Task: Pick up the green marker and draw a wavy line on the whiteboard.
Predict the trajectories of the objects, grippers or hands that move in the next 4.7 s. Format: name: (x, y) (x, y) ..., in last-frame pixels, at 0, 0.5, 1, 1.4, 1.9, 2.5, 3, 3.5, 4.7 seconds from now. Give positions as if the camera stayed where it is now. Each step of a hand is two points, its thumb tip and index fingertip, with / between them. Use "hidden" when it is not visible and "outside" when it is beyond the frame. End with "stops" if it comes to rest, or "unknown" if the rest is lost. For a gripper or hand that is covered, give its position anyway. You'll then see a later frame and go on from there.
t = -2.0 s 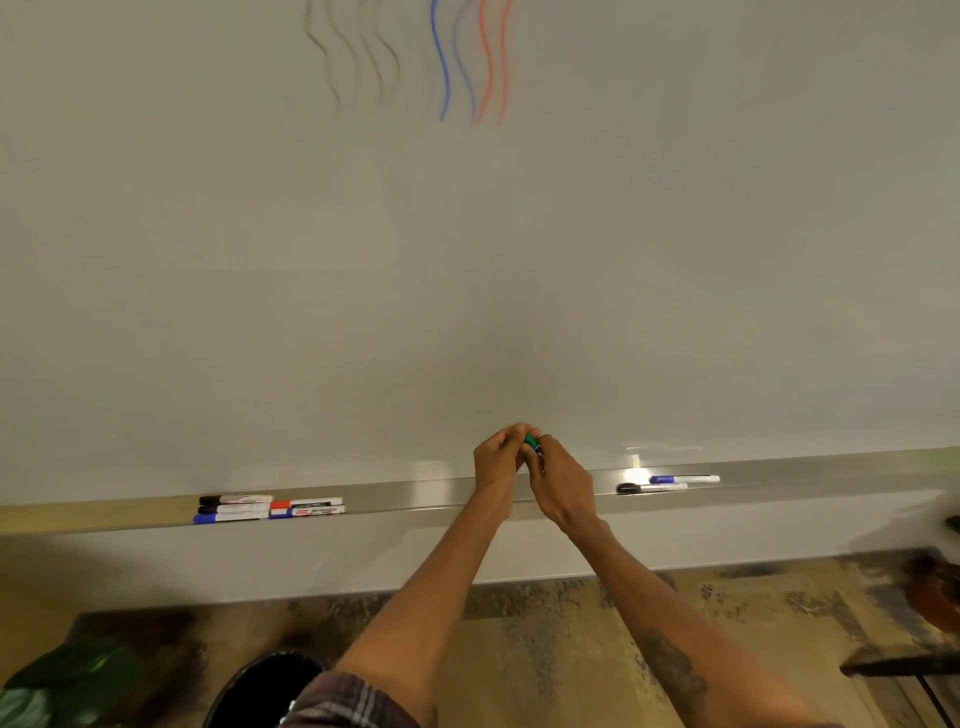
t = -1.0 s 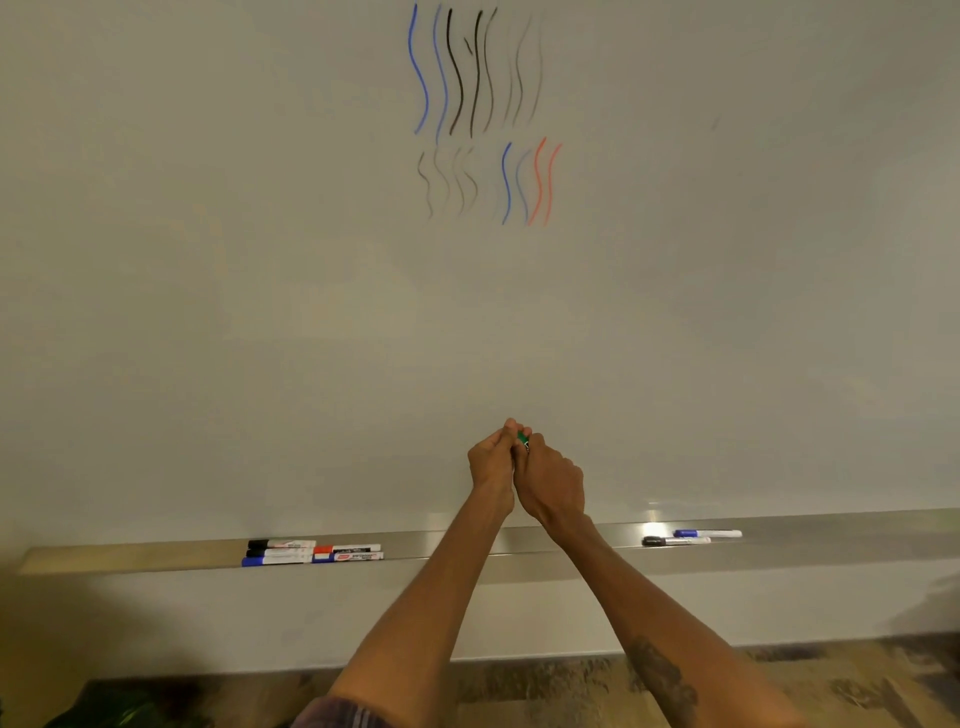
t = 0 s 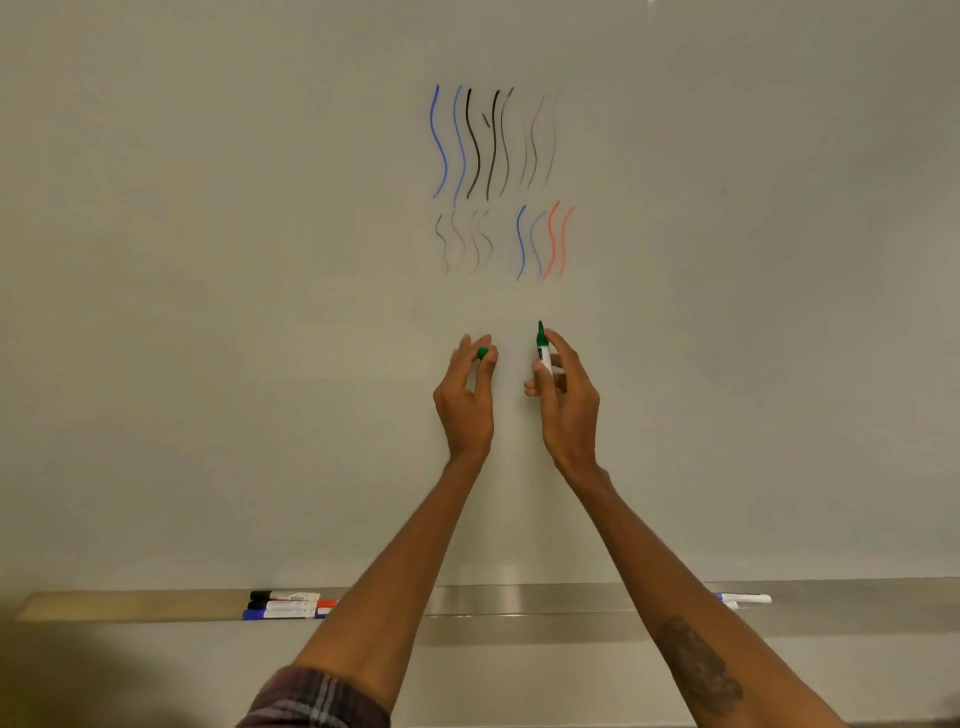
green-capped white marker: (545, 353) (613, 274) (597, 207) (590, 152) (608, 159) (545, 273) (461, 370) (447, 398) (350, 544)
left hand: (492, 353)/(486, 336) (436, 254)/(427, 222) (409, 218)/(401, 189) (410, 220)/(404, 189) (412, 220)/(418, 200) (378, 228)/(387, 219) (383, 346)/(385, 343) (391, 376)/(394, 373) (312, 523)/(328, 515)
right hand: (546, 360)/(549, 334) (591, 276)/(599, 253) (589, 192)/(588, 177) (582, 150)/(589, 132) (602, 149)/(606, 135) (533, 270)/(529, 259) (463, 369)/(450, 363) (451, 397)/(441, 385) (349, 549)/(345, 540)

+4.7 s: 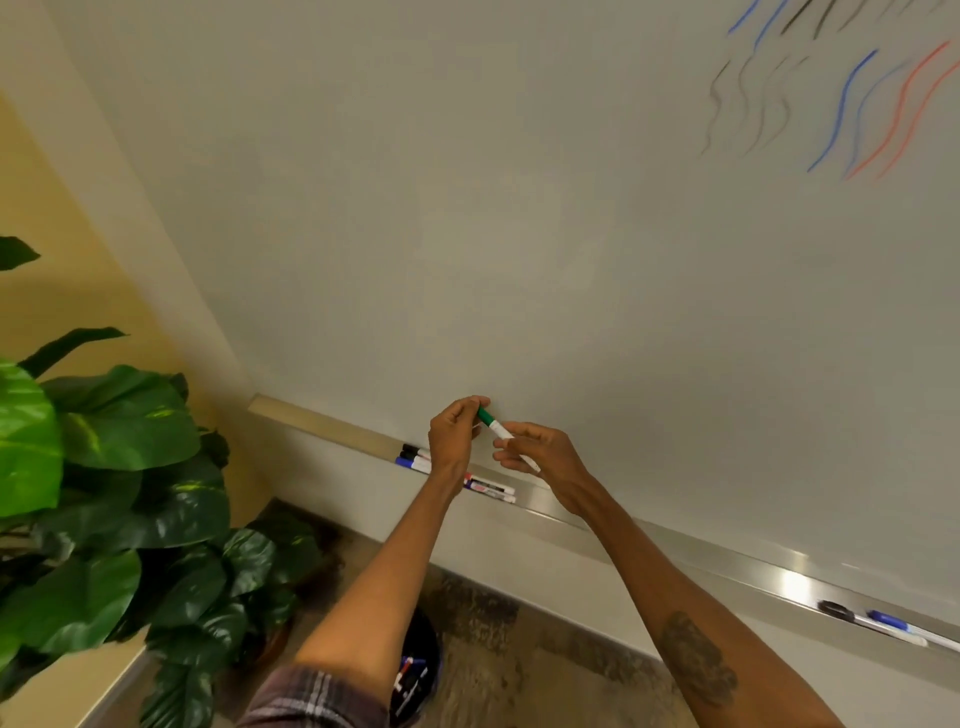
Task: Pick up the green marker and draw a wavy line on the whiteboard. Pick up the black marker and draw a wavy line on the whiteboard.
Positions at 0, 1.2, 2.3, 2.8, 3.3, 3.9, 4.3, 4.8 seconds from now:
black-capped white marker: (871, 623) (871, 623) (871, 623) (871, 623) (871, 623) (886, 626) (858, 595) (769, 539)
left hand: (474, 407)/(489, 404) (330, 585)/(339, 586) (580, 531)/(575, 527) (751, 577)/(747, 571) (826, 612)/(811, 592) (851, 629)/(864, 618) (823, 579)/(818, 565) (760, 507)/(756, 511)
right hand: (506, 442)/(501, 432) (369, 583)/(378, 588) (606, 548)/(603, 535) (823, 598)/(822, 579) (947, 655)/(951, 638) (932, 654)/(931, 640) (907, 624)/(894, 612) (770, 543)/(765, 535)

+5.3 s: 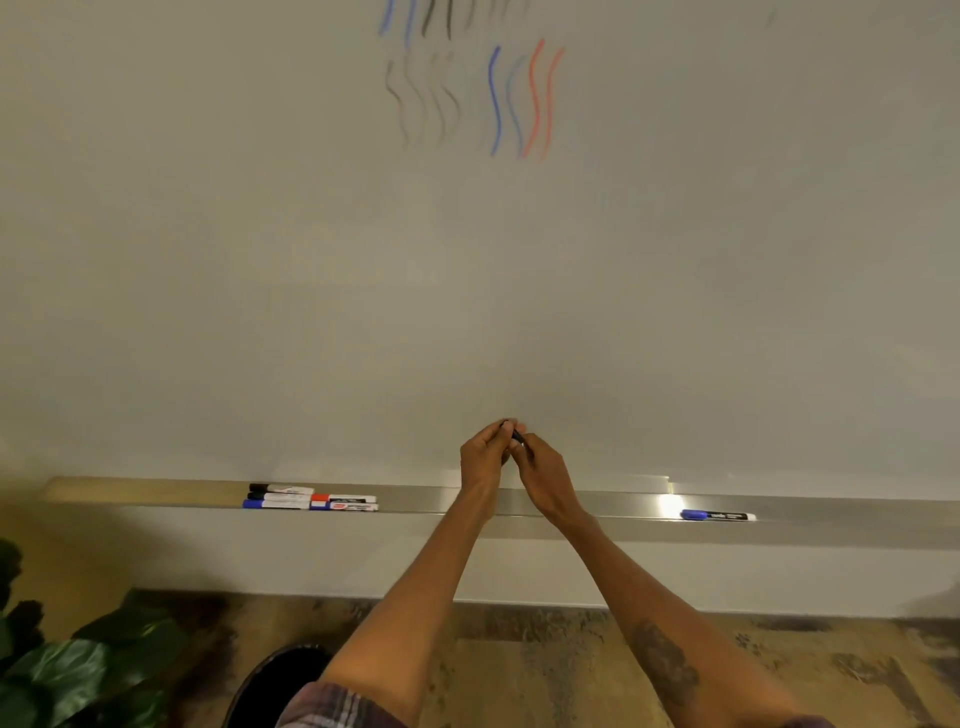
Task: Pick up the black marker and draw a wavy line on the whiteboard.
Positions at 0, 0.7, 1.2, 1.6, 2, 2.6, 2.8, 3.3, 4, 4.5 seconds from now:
black-capped white marker: (519, 440) (511, 331) (551, 179) (591, 91) (589, 28) outside (564, 62) outside (467, 202) (438, 288)
left hand: (509, 428)/(515, 422) (431, 303)/(440, 300) (372, 130)/(377, 117) (328, 4)/outside (336, 16)/outside (333, 22)/outside (333, 26)/outside (333, 25)/outside (326, 146)/(328, 132) (370, 254)/(380, 253)
right hand: (513, 437)/(507, 434) (513, 341)/(510, 320) (563, 172)/(555, 134) (588, 73)/(566, 56) (577, 3)/outside outside (556, 44)/(561, 21) outside (473, 207)/(457, 197) (444, 289)/(433, 278)

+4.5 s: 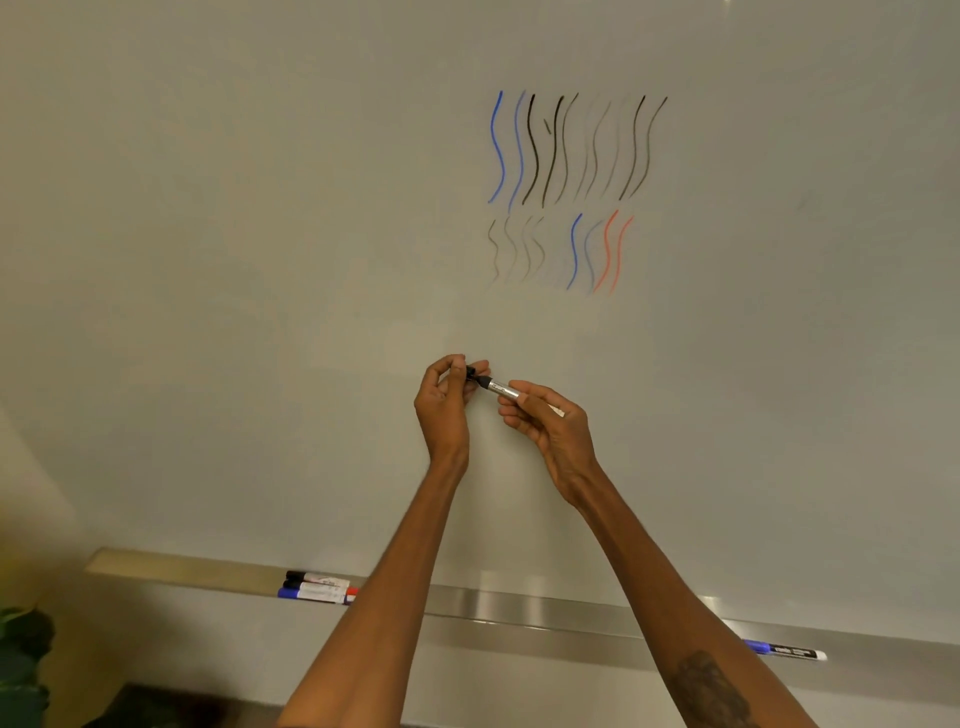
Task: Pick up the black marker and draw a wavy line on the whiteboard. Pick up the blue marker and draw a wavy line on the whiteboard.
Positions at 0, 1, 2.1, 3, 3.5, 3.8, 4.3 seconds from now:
black-capped white marker: (516, 396) (465, 446) (400, 572) (383, 586) stops
left hand: (459, 364)/(465, 362) (431, 431)/(438, 424) (352, 556)/(363, 556) (342, 604)/(346, 604) (351, 600)/(355, 599) (390, 593)/(393, 585) (510, 602)/(508, 594)
right hand: (522, 398)/(512, 387) (475, 449)/(467, 444) (420, 572)/(414, 569) (403, 586)/(401, 576) (420, 587)/(410, 575) (463, 593)/(453, 582) (585, 607)/(583, 593)

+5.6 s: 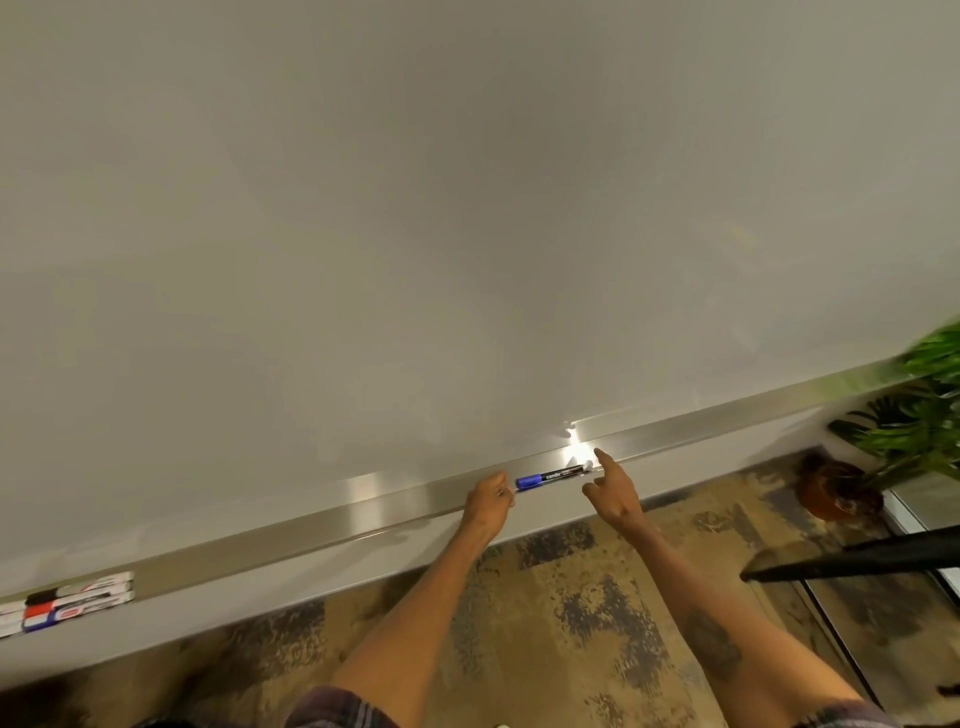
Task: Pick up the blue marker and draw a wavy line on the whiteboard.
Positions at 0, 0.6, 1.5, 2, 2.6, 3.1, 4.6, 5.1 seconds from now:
blue-capped marker with black label: (554, 476) (553, 476) (433, 479) (340, 473) (300, 470) (116, 254) outside outside
left hand: (506, 500)/(511, 500) (525, 492)/(530, 481) (378, 482)/(376, 468) (282, 490)/(291, 474) (142, 464)/(162, 453) outside unknown
right hand: (587, 488)/(597, 451) (584, 488)/(588, 456) (405, 500)/(413, 493) (290, 503)/(302, 513) (207, 505)/(255, 528) outside outside outside

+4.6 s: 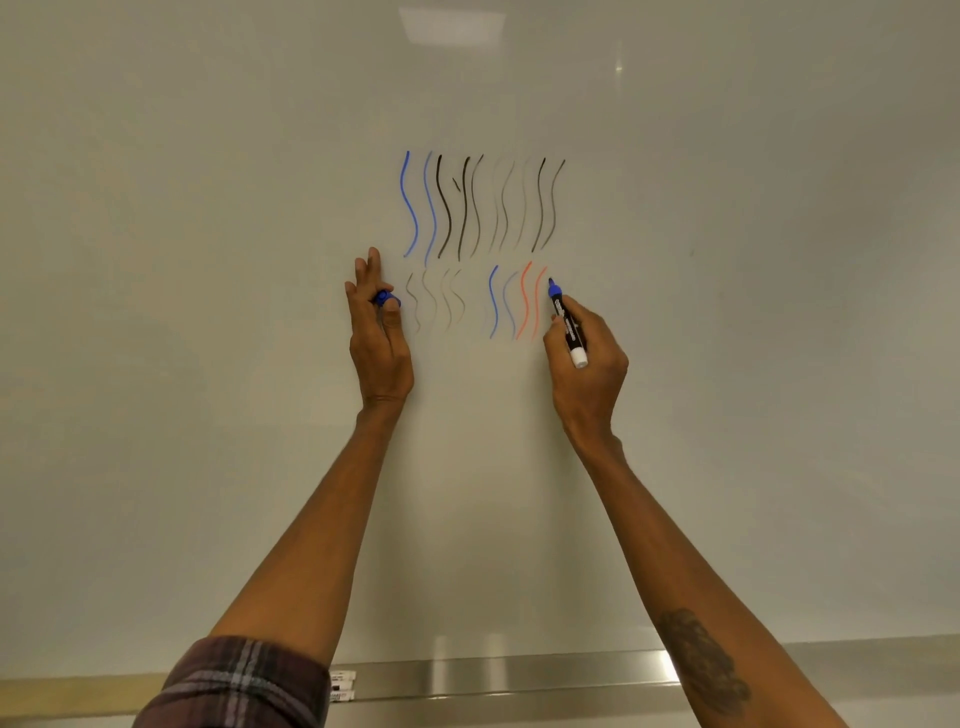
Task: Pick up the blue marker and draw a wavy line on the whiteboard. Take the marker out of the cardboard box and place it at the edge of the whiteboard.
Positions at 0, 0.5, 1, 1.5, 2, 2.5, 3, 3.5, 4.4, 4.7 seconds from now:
blue-capped marker with black label: (569, 323) (590, 309) (532, 400) (444, 477) (425, 506) (384, 542) (303, 661) outside hidden hidden
left hand: (389, 298)/(380, 267) (388, 298)/(378, 261) (378, 313)/(376, 299) (367, 454)/(366, 443) (373, 491)/(374, 483) (332, 535)/(337, 530) (264, 629)/(278, 617) outside outside outside
right hand: (563, 325)/(565, 302) (584, 313)/(586, 290) (528, 403)/(522, 384) (450, 477)/(438, 469) (431, 508)/(422, 496) (388, 546)/(378, 537) (303, 673)/(292, 660) outside outside outside

